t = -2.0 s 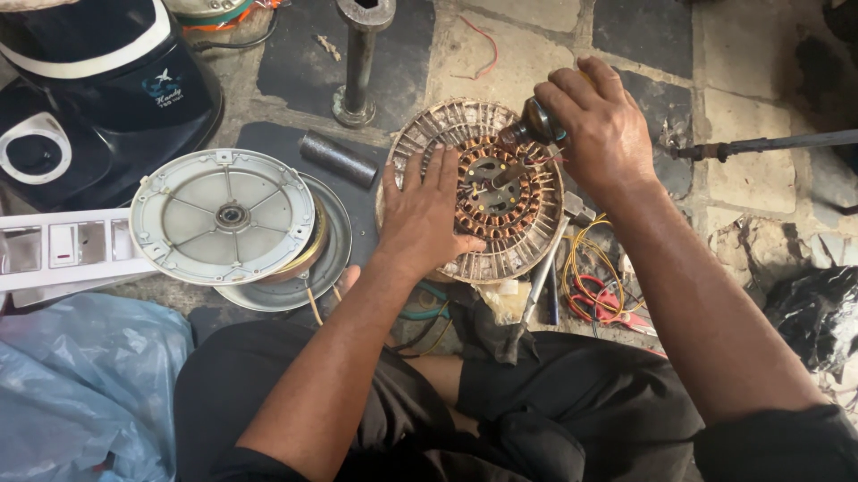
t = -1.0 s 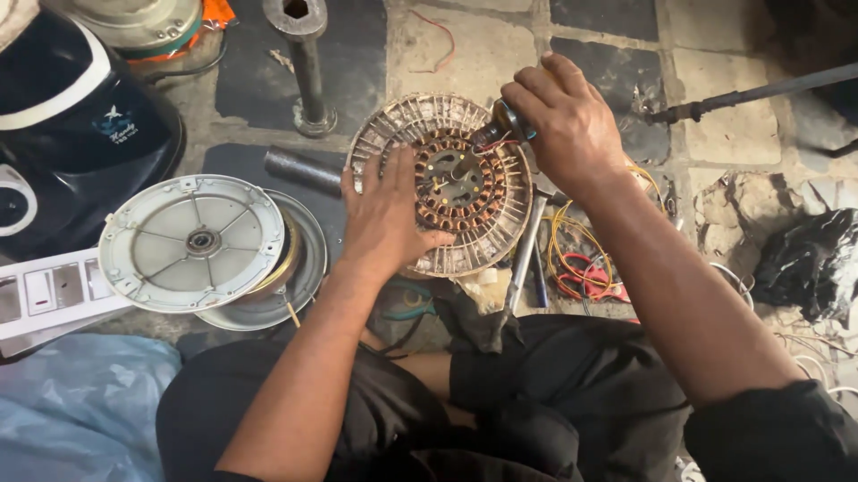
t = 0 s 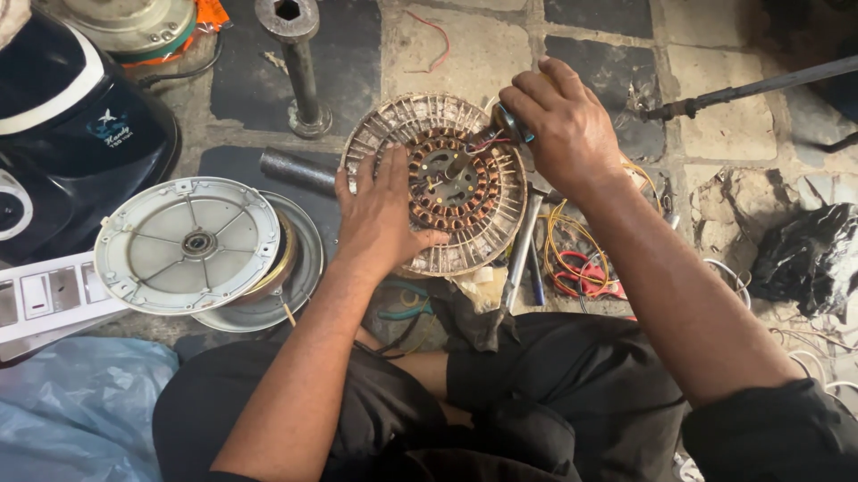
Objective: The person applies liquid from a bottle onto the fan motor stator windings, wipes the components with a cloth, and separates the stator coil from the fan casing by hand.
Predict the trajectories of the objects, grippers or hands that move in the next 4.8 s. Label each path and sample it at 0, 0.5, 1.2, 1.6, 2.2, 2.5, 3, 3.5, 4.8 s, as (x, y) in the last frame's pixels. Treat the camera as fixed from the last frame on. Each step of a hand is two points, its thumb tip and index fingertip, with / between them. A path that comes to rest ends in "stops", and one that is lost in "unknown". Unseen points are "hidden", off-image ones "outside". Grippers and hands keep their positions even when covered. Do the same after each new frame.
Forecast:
brown bottle with blue label: (512, 123) (514, 127) (549, 165) (570, 162) (573, 155) (549, 146) (514, 126) (493, 101) (492, 101)
fan stator with copper windings: (448, 179) (447, 179) (442, 173) (464, 172) (467, 171) (455, 178) (440, 181) (448, 178) (450, 177)
round wire fan guard: (434, 186) (436, 185) (430, 179) (452, 180) (453, 179) (443, 187) (428, 188) (434, 184) (434, 184)
left hand: (446, 244)/(396, 147) (445, 243)/(397, 146) (503, 230)/(458, 181) (529, 188)/(473, 152) (523, 191)/(482, 156) (437, 248)/(399, 173) (435, 239)/(381, 160) (453, 233)/(392, 160) (459, 234)/(393, 161)
right hand: (529, 121)/(506, 92) (520, 131)/(504, 99) (539, 181)/(562, 135) (555, 183)/(589, 133) (554, 179)/(596, 125) (546, 171)/(568, 116) (515, 143)/(519, 91) (506, 127)/(484, 69) (516, 109)/(484, 68)

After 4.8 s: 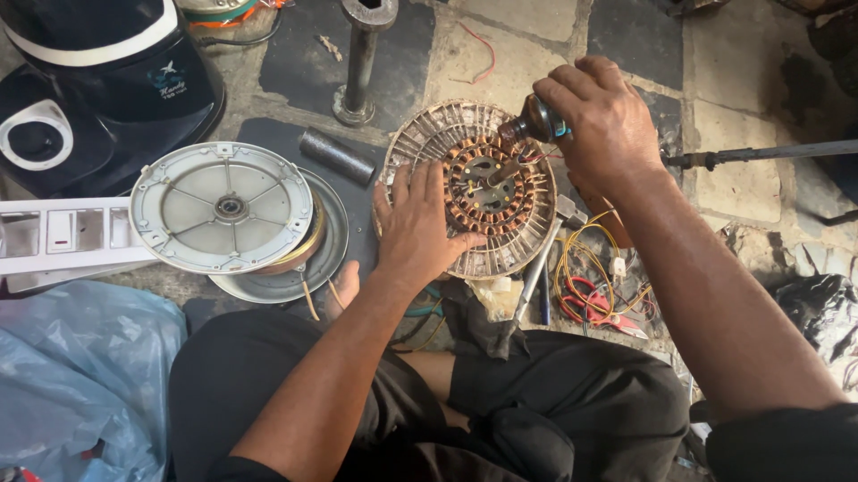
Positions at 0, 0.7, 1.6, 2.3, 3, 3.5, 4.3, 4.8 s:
brown bottle with blue label: (542, 119) (539, 119) (536, 115) (541, 97) (525, 110) (521, 111) (520, 119) (516, 121)
right hand: (562, 131)/(541, 86) (565, 125)/(538, 86) (555, 124)/(532, 81) (554, 92)/(541, 62) (548, 102)/(524, 77) (542, 103)/(520, 78) (544, 114)/(517, 86) (542, 116)/(510, 87)

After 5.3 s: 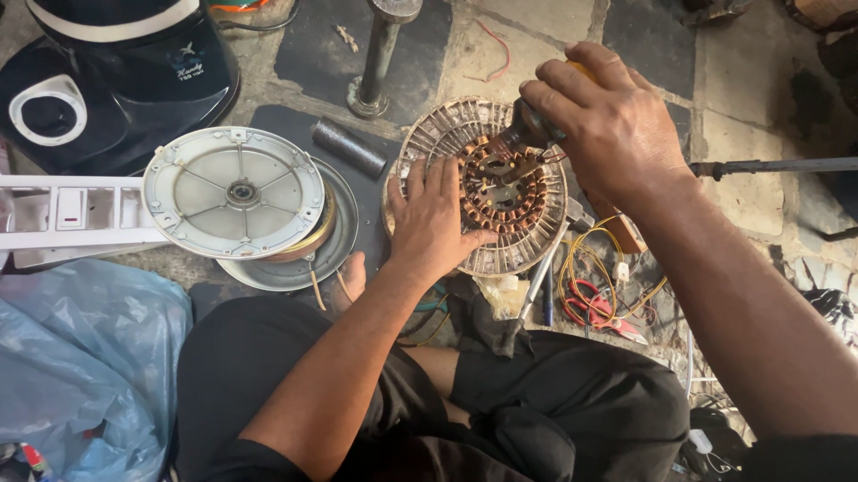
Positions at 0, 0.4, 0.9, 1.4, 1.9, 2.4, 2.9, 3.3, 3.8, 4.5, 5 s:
brown bottle with blue label: (536, 122) (534, 124) (534, 126) (536, 130) (541, 134) (586, 181) (567, 186) stops
right hand: (565, 123)/(531, 85) (566, 125)/(528, 89) (570, 132)/(528, 93) (567, 131)/(528, 96) (569, 130)/(533, 98) (568, 214)/(610, 145) (537, 220)/(591, 155) (533, 223)/(580, 151) stops

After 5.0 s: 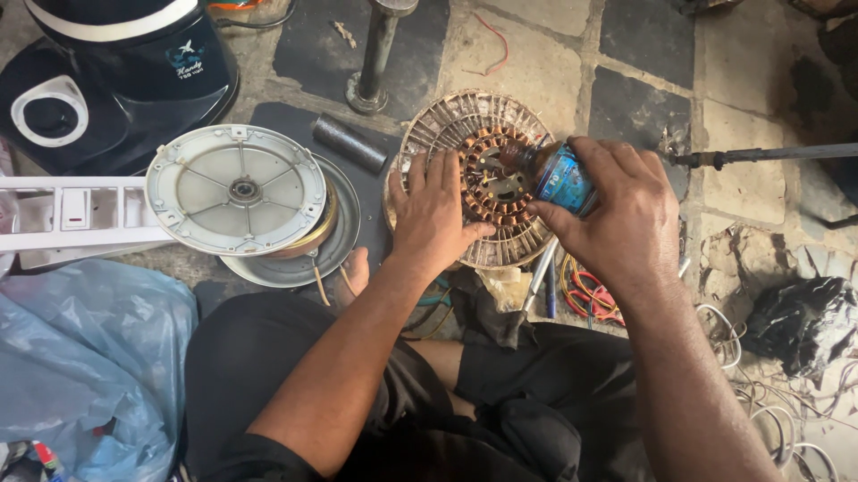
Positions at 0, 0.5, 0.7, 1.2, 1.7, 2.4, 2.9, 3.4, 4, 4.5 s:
brown bottle with blue label: (559, 175) (559, 182) (557, 199) (602, 231) (618, 264) (619, 267) (615, 265) (606, 254) (586, 200) (569, 198)
fan stator with copper windings: (497, 177) (493, 174) (497, 174) (498, 178) (507, 194) (518, 181) (519, 179) (517, 182) (509, 181) (504, 183)
round wire fan guard: (480, 179) (478, 178) (484, 181) (482, 185) (494, 201) (507, 189) (508, 188) (507, 188) (495, 185) (490, 187)
left hand: (492, 232)/(449, 150) (491, 230)/(448, 141) (488, 231)/(445, 144) (487, 234)/(450, 147) (474, 255)/(457, 160) (475, 248)/(480, 161) (478, 253)/(500, 198) (485, 236)/(464, 147) (494, 235)/(460, 142) (489, 240)/(456, 141)
right hand: (534, 216)/(575, 141) (533, 211)/(590, 146) (529, 216)/(582, 180) (582, 251)/(610, 213) (615, 267)/(629, 242) (612, 274)/(631, 249) (606, 276)/(623, 252) (579, 267)/(630, 228) (560, 234)/(607, 167) (546, 238)/(590, 168)

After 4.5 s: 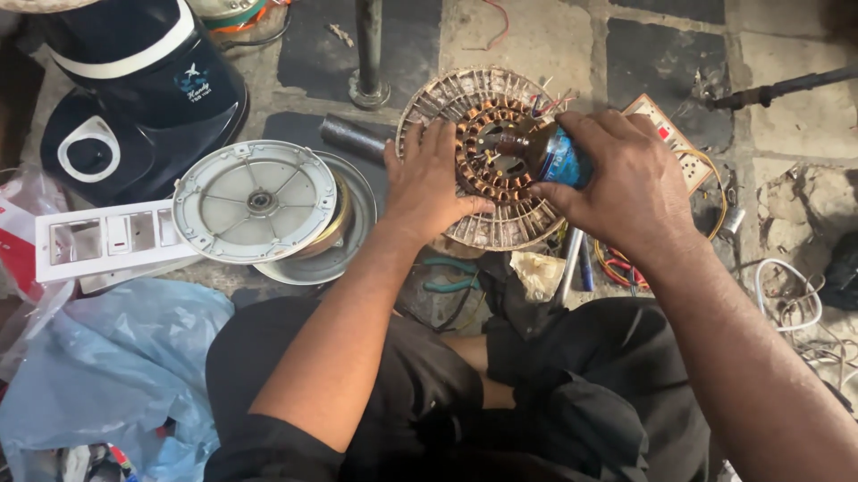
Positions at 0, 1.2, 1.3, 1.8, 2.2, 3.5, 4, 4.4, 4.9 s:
brown bottle with blue label: (552, 153) (541, 153) (540, 153) (543, 151) (543, 152) (545, 149) (550, 145) (545, 152) (544, 168)
right hand: (535, 198)/(570, 118) (533, 196)/(546, 116) (533, 194)/(546, 115) (533, 194)/(546, 113) (535, 195)/(546, 115) (539, 187)/(550, 115) (543, 183)/(554, 112) (538, 190)/(552, 117) (535, 205)/(548, 135)

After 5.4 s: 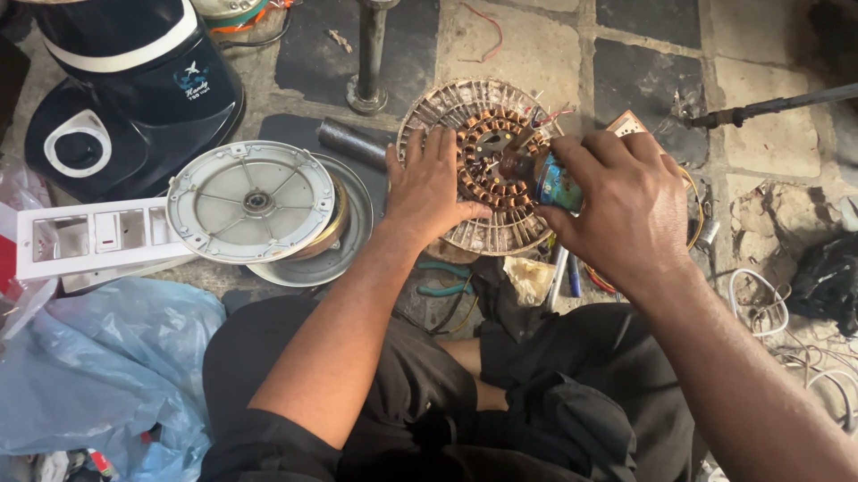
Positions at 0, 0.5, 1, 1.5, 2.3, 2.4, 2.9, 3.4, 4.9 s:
brown bottle with blue label: (551, 178) (562, 185) (544, 185) (544, 184) (557, 197) (558, 197) (573, 202) (574, 202) (595, 203)
right hand: (542, 216)/(558, 148) (549, 224)/(569, 154) (537, 226)/(553, 154) (534, 222)/(550, 149) (548, 235)/(563, 163) (552, 238)/(565, 166) (559, 238)/(580, 167) (564, 240)/(583, 166) (580, 241)/(606, 169)

